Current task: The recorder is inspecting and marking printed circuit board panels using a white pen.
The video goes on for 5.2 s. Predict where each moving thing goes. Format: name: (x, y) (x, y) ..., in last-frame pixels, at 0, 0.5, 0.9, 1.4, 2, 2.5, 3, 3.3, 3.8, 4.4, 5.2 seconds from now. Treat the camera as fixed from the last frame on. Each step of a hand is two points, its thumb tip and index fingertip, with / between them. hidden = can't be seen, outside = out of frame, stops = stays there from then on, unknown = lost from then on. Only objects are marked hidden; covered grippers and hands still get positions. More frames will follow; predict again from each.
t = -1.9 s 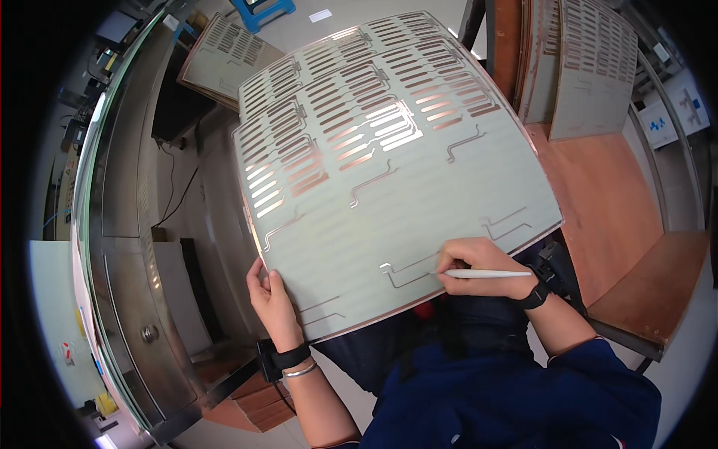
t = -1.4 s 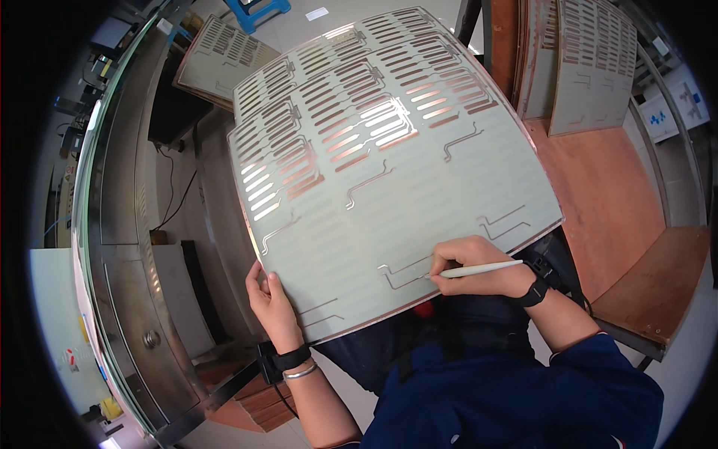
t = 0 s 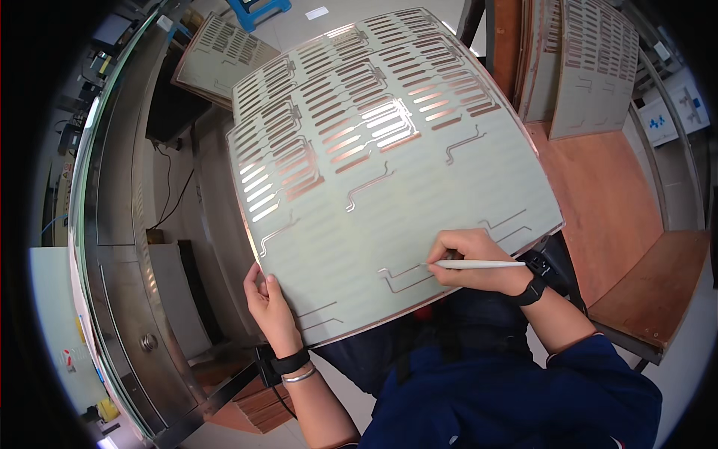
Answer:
white pen: (477, 264) (477, 260) (485, 259) (468, 243) (471, 244) (475, 236) (432, 353) (543, 227) (537, 238) (502, 232) (503, 223)
left hand: (270, 275)/(260, 264) (270, 275)/(260, 263) (271, 276)/(262, 264) (271, 276)/(262, 264) (273, 276)/(264, 263) (273, 275)/(264, 262) (267, 277)/(258, 263) (264, 280)/(257, 265) (261, 282)/(253, 268) (269, 307)/(264, 293) (275, 315)/(269, 300)
right hand: (432, 269)/(440, 263) (430, 264)/(439, 260) (442, 259)/(450, 254) (425, 245)/(432, 239) (427, 243)/(434, 239) (431, 231)/(435, 225) (399, 367)/(382, 361) (501, 222)/(502, 217) (501, 223)/(511, 222) (466, 224)/(476, 222) (464, 207)/(475, 208)

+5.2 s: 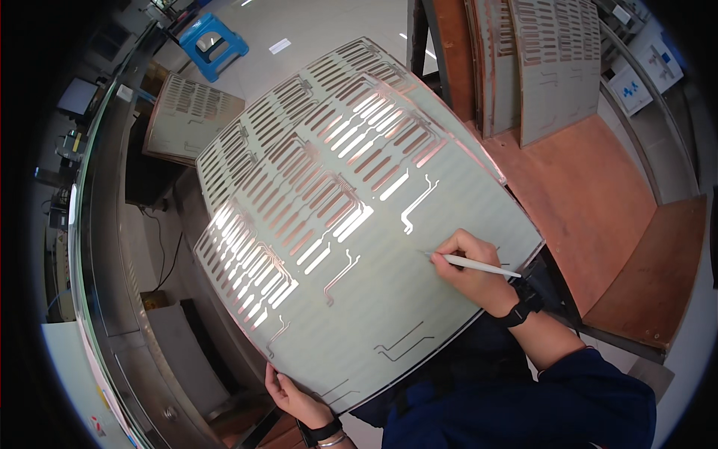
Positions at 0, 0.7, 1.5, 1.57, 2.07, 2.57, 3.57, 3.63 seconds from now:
white pen: (477, 265) (511, 243) (515, 235) (510, 242) (497, 257) (552, 242) (541, 248) (544, 249)
green circuit panel with copper traces: (353, 247) (357, 246) (352, 246) (350, 246) (349, 249) (364, 248) (321, 267) (321, 268)
right hand: (435, 256)/(447, 255) (469, 230)/(482, 232) (468, 228)/(479, 230) (464, 229)/(474, 231) (457, 237)/(466, 236) (542, 211)/(537, 203) (533, 221)/(526, 218) (534, 224)/(528, 221)

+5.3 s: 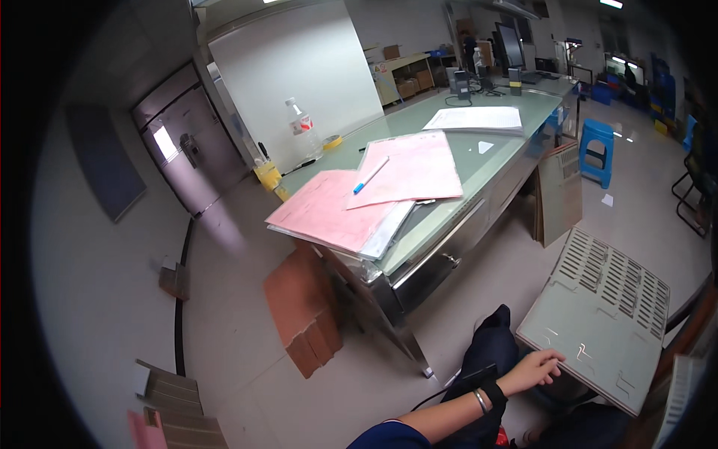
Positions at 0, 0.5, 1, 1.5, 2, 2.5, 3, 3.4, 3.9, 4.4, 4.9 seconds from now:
white pen: hidden hidden hidden (649, 421) (624, 414) (632, 435) (566, 441) (563, 442) (561, 445) (534, 441) (532, 438)
green circuit panel with copper traces: (600, 314) (600, 314) (600, 314) (600, 314) (604, 320) (591, 348) (573, 364) stops
left hand: (556, 361)/(564, 359) (519, 322)/(526, 319) (495, 315)/(500, 314) (509, 319)/(506, 314) (515, 308)/(504, 312) (495, 348)/(480, 355) (482, 349)/(483, 362) stops

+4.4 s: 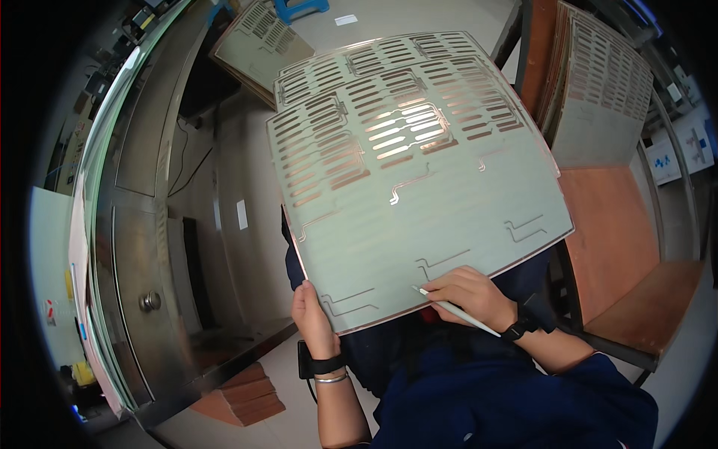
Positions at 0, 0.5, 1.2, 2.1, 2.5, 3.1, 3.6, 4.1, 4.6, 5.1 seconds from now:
white pen: (459, 312) (453, 311) (555, 246) (560, 252) (575, 168) (513, 154) (572, 131) hidden hidden hidden
green circuit panel with copper traces: (415, 189) (417, 186) (395, 182) (403, 177) (401, 178) (407, 191) (409, 172) (330, 43) (449, 173) (447, 181)
left hand: (304, 283)/(319, 280) (304, 283)/(321, 288) (282, 284)/(295, 293) (279, 265)/(294, 265) (278, 285)/(298, 283) (307, 291)/(323, 302) (298, 292)/(314, 304) (249, 239)/(242, 232) (276, 193)/(253, 165) (278, 210)/(290, 191)
right hand: (440, 306)/(436, 298) (432, 299)/(429, 291) (541, 234)/(545, 224) (547, 236)/(549, 225) (569, 144)/(560, 132) (505, 128)/(502, 111) (548, 106)/(535, 110) (636, 82)/(625, 64) (583, 111)/(567, 96) (572, 125)/(555, 111)

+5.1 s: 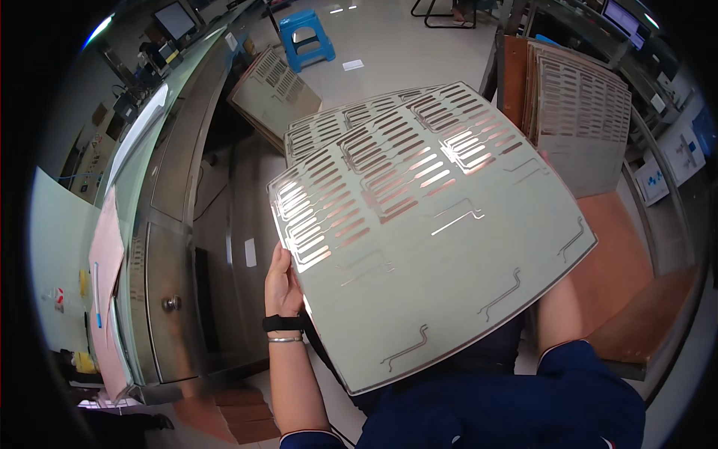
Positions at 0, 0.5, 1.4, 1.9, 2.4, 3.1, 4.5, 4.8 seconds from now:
white pen: hidden (566, 216) (471, 309) (471, 311) (472, 311) (522, 295) (576, 271) (578, 243)
green circuit panel with copper traces: (426, 224) (393, 233) (394, 238) (397, 236) (396, 235) (395, 231) (404, 202) (397, 199)
left hand: (281, 247)/(292, 232) (272, 249)/(276, 237) (279, 275)/(282, 268) (278, 277)/(279, 270) (276, 274)/(287, 274) (273, 273)/(285, 273) (277, 267)/(288, 261) (254, 275)/(263, 264)
right hand: (538, 161)/(522, 151) (549, 198)/(538, 188) (458, 302)/(448, 289) (456, 304)/(448, 293) (455, 303)/(449, 294) (509, 269)/(507, 256) (567, 241)/(558, 239) (559, 215)/(550, 222)

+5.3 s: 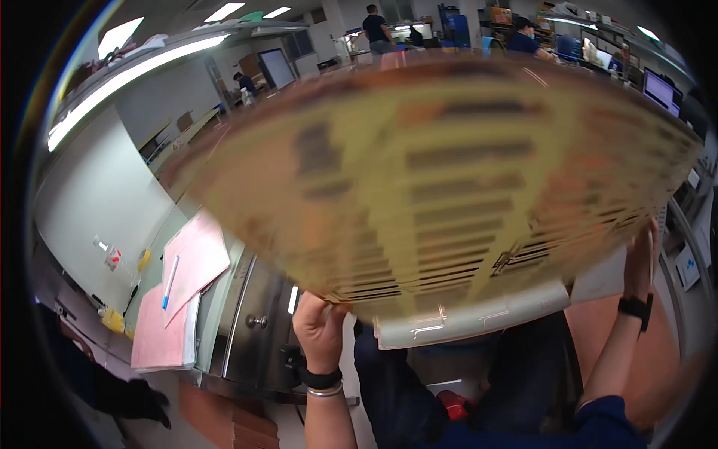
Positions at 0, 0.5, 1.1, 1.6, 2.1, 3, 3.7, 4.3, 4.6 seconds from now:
white pen: hidden hidden hidden (617, 341) hidden hidden (594, 277) (559, 311) (564, 313)
green circuit panel with copper traces: (449, 196) (533, 280) (554, 261) (581, 232) (666, 271) (654, 305) (621, 230) (623, 223) (623, 223)
green circuit panel with copper traces: (477, 320) (477, 320) (477, 320) (477, 320) (477, 320) (477, 320) (477, 320) (511, 238) (523, 236)
left hand: (346, 303)/(341, 296) (398, 292)/(393, 271) (390, 314)/(395, 299) (418, 298)/(419, 284) (510, 310)/(519, 302) (429, 309)/(435, 305) (423, 311)/(425, 308) (360, 311)/(358, 316) (361, 309)/(357, 313)
right hand: (633, 222)/(632, 209) (622, 296)/(611, 279) (603, 300)/(591, 282) (613, 313)/(595, 291) (685, 343)/(684, 329) (665, 314)/(660, 306) (596, 266)/(604, 269) (558, 302)/(559, 287) (562, 304)/(564, 289)

